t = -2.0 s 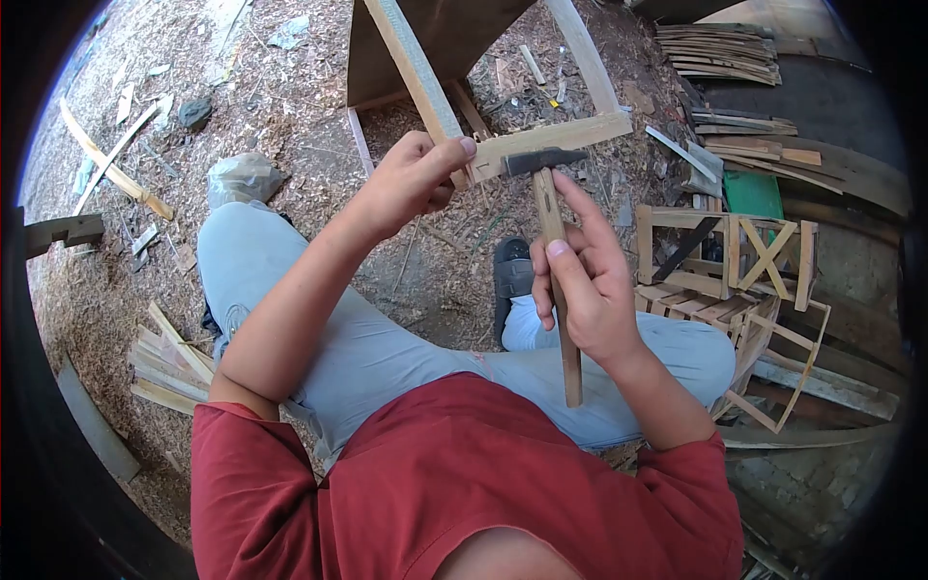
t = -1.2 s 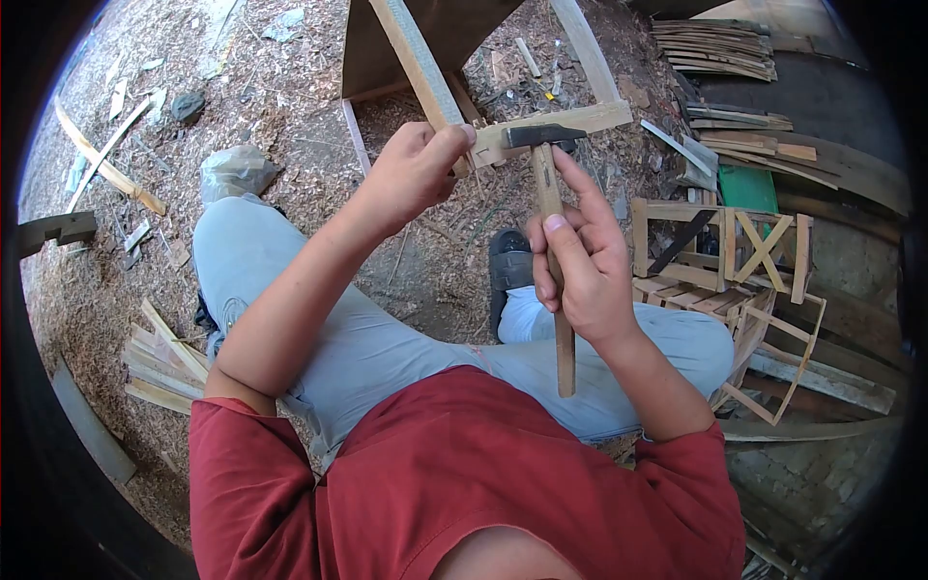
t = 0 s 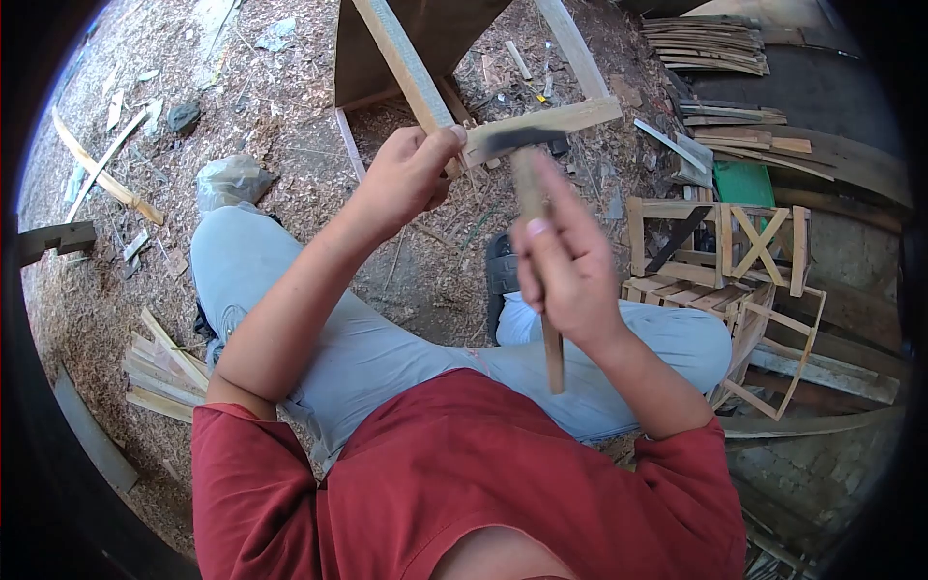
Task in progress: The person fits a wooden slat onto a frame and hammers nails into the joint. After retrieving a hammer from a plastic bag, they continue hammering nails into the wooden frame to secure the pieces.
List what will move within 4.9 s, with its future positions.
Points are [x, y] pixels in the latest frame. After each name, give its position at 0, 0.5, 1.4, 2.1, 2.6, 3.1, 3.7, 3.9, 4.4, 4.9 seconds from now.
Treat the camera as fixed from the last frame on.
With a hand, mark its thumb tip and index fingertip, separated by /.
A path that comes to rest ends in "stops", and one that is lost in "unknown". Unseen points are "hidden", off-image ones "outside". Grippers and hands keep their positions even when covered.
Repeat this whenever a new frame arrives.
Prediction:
wooden-handled hammer: [532, 210] [536, 209] [555, 203] [523, 218] [529, 215] [562, 202] [554, 203] [544, 201] [569, 192] [538, 203]
left hand: [455, 128]/[451, 168] [456, 125]/[453, 166] [457, 130]/[426, 172] [451, 129]/[454, 176] [455, 127]/[456, 174] [461, 132]/[450, 183] [460, 123]/[456, 168] stops
right hand: [548, 217]/[557, 153] [537, 226]/[541, 160] [551, 231]/[548, 160] [527, 233]/[523, 169] [537, 229]/[535, 164] [561, 225]/[568, 155] [562, 231]/[554, 153] [558, 231]/[542, 161] [570, 225]/[555, 155] [553, 234]/[528, 177]

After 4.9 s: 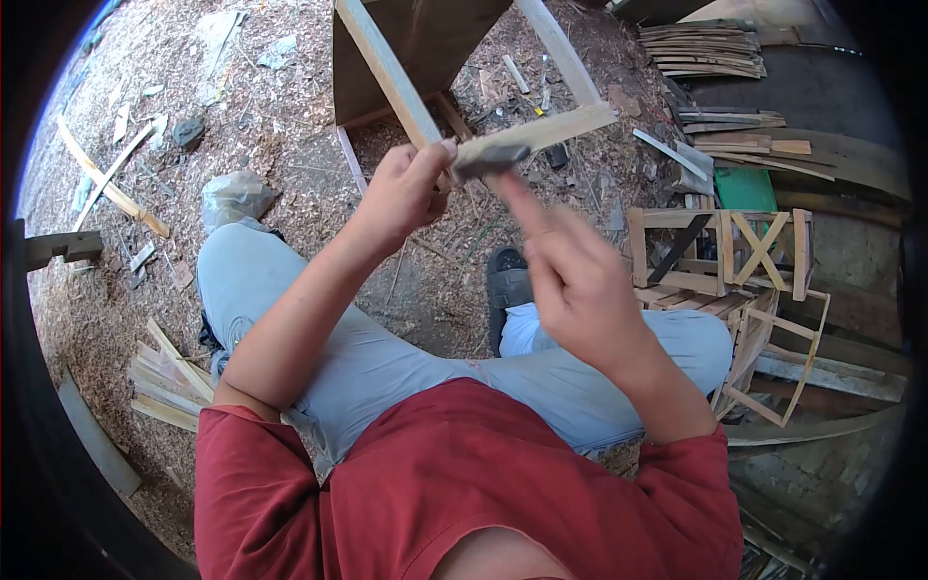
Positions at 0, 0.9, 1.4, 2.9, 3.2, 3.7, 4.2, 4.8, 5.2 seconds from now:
wooden-handled hammer: [522, 217] [523, 221] [676, 209] [545, 215] [538, 218] [672, 206] [678, 186] [589, 193] [634, 147]
left hand: [447, 141]/[448, 180] [452, 143]/[452, 184] [459, 145]/[459, 188] [473, 145]/[467, 190] [469, 148]/[462, 191] [471, 145]/[468, 185] [465, 144]/[464, 188] [474, 148]/[467, 174] [446, 122]/[376, 83]
right hand: [539, 248]/[512, 192] [541, 249]/[520, 181] [605, 231]/[621, 152] [560, 241]/[542, 184] [556, 245]/[539, 183] [636, 238]/[666, 171] [641, 231]/[671, 150] [589, 217]/[594, 153] [637, 175]/[641, 93]

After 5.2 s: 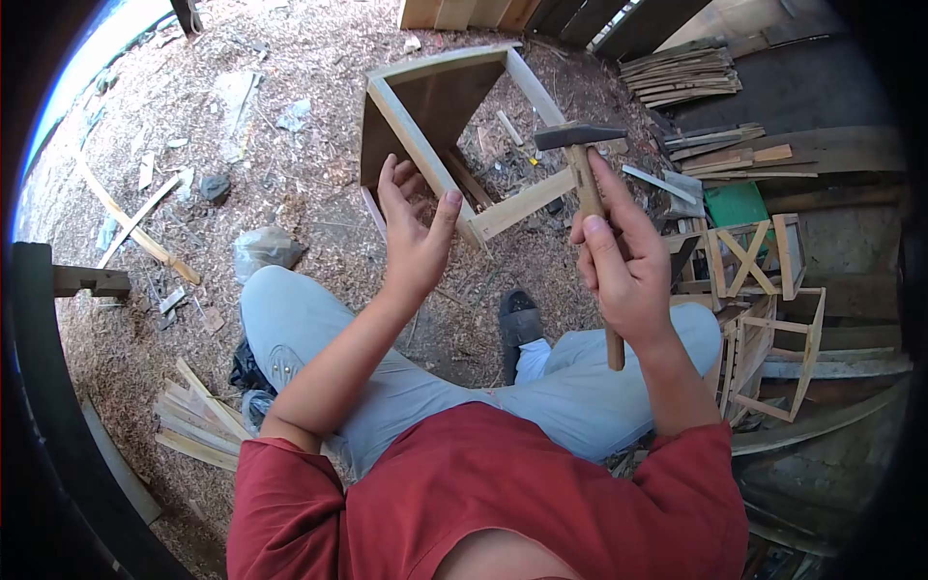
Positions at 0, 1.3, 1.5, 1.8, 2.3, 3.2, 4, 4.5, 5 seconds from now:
wooden-handled hammer: [590, 203] [575, 293] [570, 282] [565, 272] [558, 273] [570, 265] [594, 259] [665, 255] [550, 300]
wooden frame with dark panel: [455, 135] [482, 148] [485, 145] [488, 147] [477, 149] [476, 156] stops
left hand: [456, 194]/[398, 160] [478, 216]/[468, 223] [469, 208]/[466, 223] [476, 214]/[467, 234] [471, 217]/[473, 233] [471, 215]/[470, 240] [470, 212]/[467, 234] [471, 213]/[470, 237] [474, 218]/[478, 234]
right hand: [593, 223]/[592, 162] [576, 295]/[564, 244] [567, 286]/[556, 238] [563, 279]/[551, 232] [559, 282]/[549, 237] [575, 281]/[566, 229] [589, 282]/[589, 227] [642, 272]/[657, 215] [571, 287]/[575, 239]

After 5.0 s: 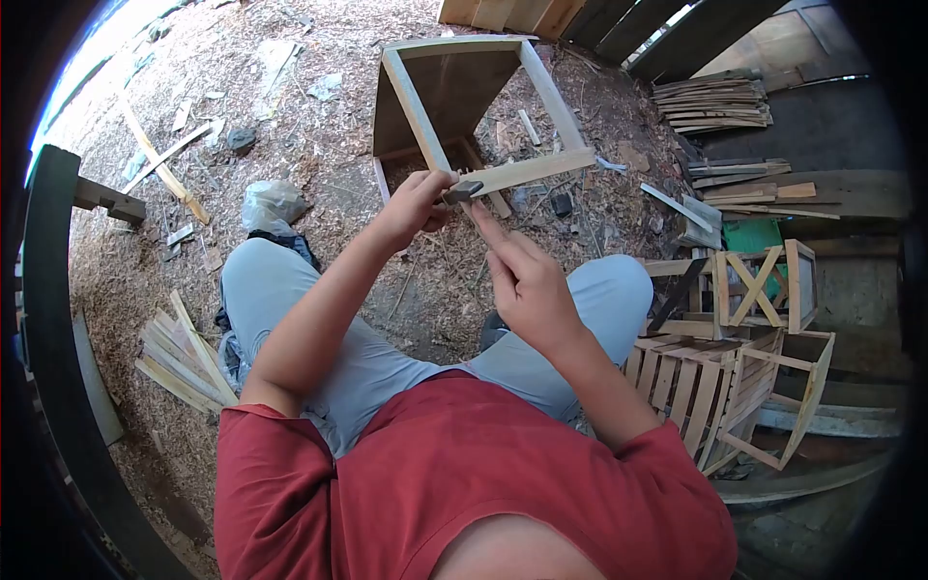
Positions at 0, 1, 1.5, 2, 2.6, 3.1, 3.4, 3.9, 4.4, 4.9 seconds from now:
wooden-handled hammer: [496, 244] [590, 217] [526, 233] [604, 217] [542, 227] [528, 227] [522, 229] [581, 194] [561, 216] [545, 225]
left hand: [450, 174]/[453, 192] [451, 167]/[448, 195] [457, 175]/[450, 201] [458, 168]/[450, 196] [428, 123]/[458, 146] [439, 133]/[452, 119] [451, 135]/[453, 110] [456, 140]/[445, 118] [459, 145]/[451, 126] [463, 148]/[456, 130]
right hand: [523, 237]/[526, 180] [558, 229]/[571, 174] [523, 242]/[512, 194] [586, 229]/[611, 177] [538, 241]/[546, 190] [528, 236]/[524, 184] [525, 241]/[516, 189] [574, 220]/[576, 158] [556, 232]/[554, 176] [547, 240]/[537, 191]

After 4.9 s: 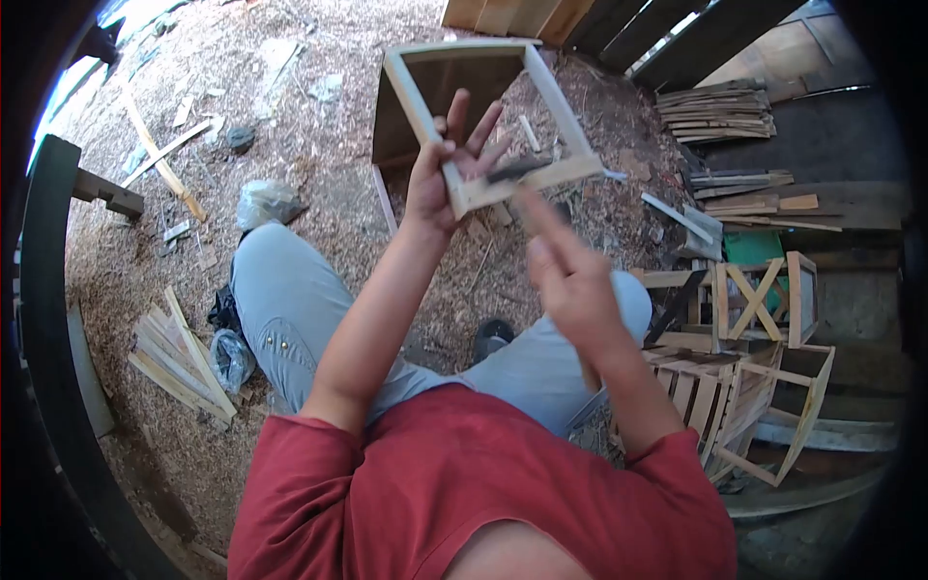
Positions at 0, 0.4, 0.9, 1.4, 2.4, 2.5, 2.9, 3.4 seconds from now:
wooden-handled hammer: [536, 232] [565, 213] [561, 215] [520, 237] [508, 240] [537, 213] [581, 199] [552, 211]
wooden frame with dark panel: [468, 128] [464, 125] [467, 123] [468, 129] [468, 124] [469, 121] [467, 115] [482, 110]
right hand: [538, 248]/[529, 196] [562, 233]/[562, 165] [543, 237]/[547, 176] [516, 258]/[503, 197] [509, 245]/[495, 196] [540, 225]/[534, 170] [550, 231]/[556, 170] [547, 222]/[561, 168]

